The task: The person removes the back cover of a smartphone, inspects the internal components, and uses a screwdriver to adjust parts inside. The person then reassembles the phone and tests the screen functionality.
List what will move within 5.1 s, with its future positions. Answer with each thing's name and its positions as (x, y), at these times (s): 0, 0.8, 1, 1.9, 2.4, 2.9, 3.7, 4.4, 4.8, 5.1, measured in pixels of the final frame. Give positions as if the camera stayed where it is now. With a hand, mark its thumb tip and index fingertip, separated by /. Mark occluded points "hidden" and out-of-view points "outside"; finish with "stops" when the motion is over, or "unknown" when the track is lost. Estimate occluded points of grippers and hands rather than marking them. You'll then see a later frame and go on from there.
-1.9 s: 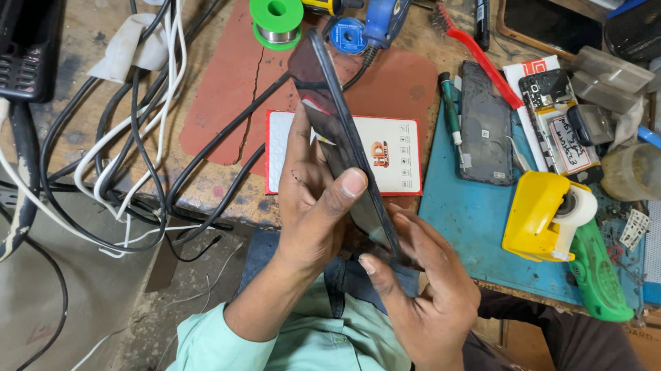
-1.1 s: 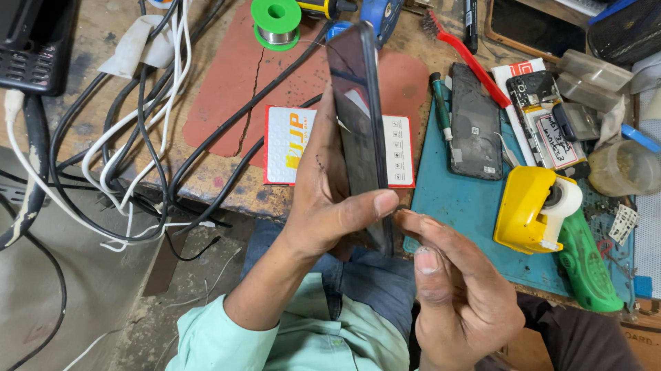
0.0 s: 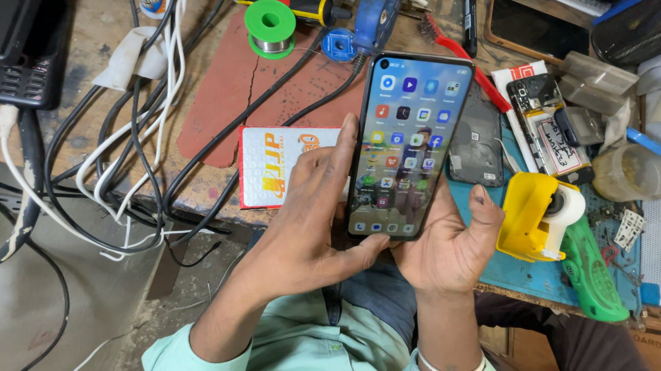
black smartphone without back cover: (406, 147) (393, 179) (392, 184) (379, 177) (379, 179) (379, 179) (381, 179) (382, 180) (345, 186) (338, 202)
left hand: (380, 248)/(344, 117) (327, 178)/(341, 143) (319, 172)/(337, 145) (315, 156)/(329, 138) (312, 160)/(325, 145) (314, 161)/(326, 143) (315, 162)/(328, 143) (315, 161)/(327, 142) (299, 222)/(330, 121) (271, 264)/(331, 132)
right hand: (483, 191)/(408, 142) (455, 211)/(358, 167) (453, 210)/(347, 173) (439, 190)/(337, 172) (437, 194)/(327, 170) (438, 195)/(335, 178) (438, 196)/(333, 180) (439, 198)/(340, 180) (360, 253)/(384, 178) (337, 269)/(396, 185)

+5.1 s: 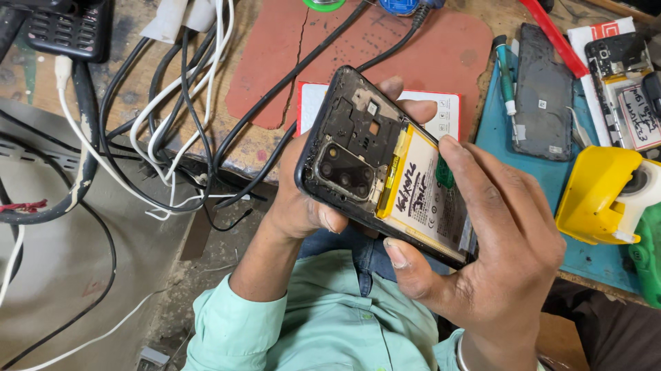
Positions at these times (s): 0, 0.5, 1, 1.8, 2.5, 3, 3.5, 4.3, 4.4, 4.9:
black smartphone without back cover: (390, 170) (390, 218) (403, 230) (393, 231) (389, 161) (365, 148) (372, 151) (370, 141) (400, 131) (409, 127)
white and red combo box: (378, 129) (378, 129) (378, 129) (378, 129) (378, 129) (378, 129) (378, 129) (378, 129) (378, 129) (395, 137)
left hand: (328, 228)/(380, 95) (406, 243)/(423, 199) (438, 256)/(437, 214) (420, 254)/(426, 208) (414, 188)/(387, 116) (405, 183)/(349, 97) (413, 196)/(343, 97) (415, 193)/(344, 96) (416, 195)/(359, 79) (381, 180)/(322, 20)
right hand: (387, 238)/(454, 154) (462, 253)/(387, 225) (484, 267)/(408, 206) (463, 268)/(393, 228) (449, 253)/(437, 207) (433, 259)/(445, 233) (427, 256)/(438, 230) (425, 236)/(459, 195) (433, 214)/(473, 178) (448, 161)/(441, 149)

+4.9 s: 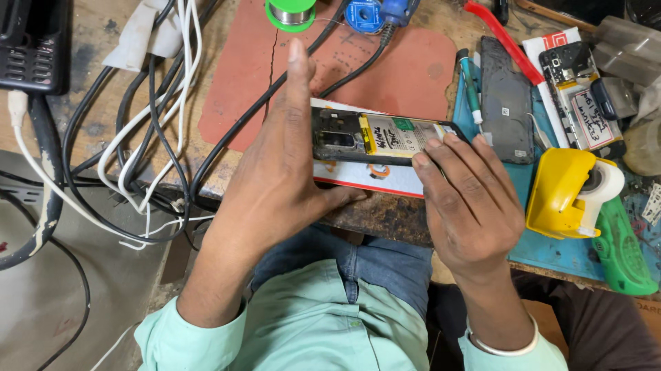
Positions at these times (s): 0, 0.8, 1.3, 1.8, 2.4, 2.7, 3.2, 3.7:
black smartphone without back cover: (384, 139) (401, 153) (398, 154) stops
teal precision screwdriver: (471, 96) (477, 86) (500, 120) (476, 113) (439, 94) (439, 92) (419, 86) (429, 77)
white and red combo box: (372, 150) (386, 150) stops
left hand: (361, 191)/(292, 44) (388, 203)/(369, 72) (385, 176)/(384, 143) (382, 183)/(359, 179) (378, 194)/(336, 111) (379, 195)/(336, 112) (380, 197)/(326, 96) (377, 197)/(324, 98)
right hand: (424, 168)/(417, 158) (486, 103)/(502, 78) (473, 110)/(501, 83) (423, 137)/(572, 58) (409, 122)/(493, 82) (407, 121)/(492, 81) (401, 110)/(461, 63) (394, 103)/(481, 47)

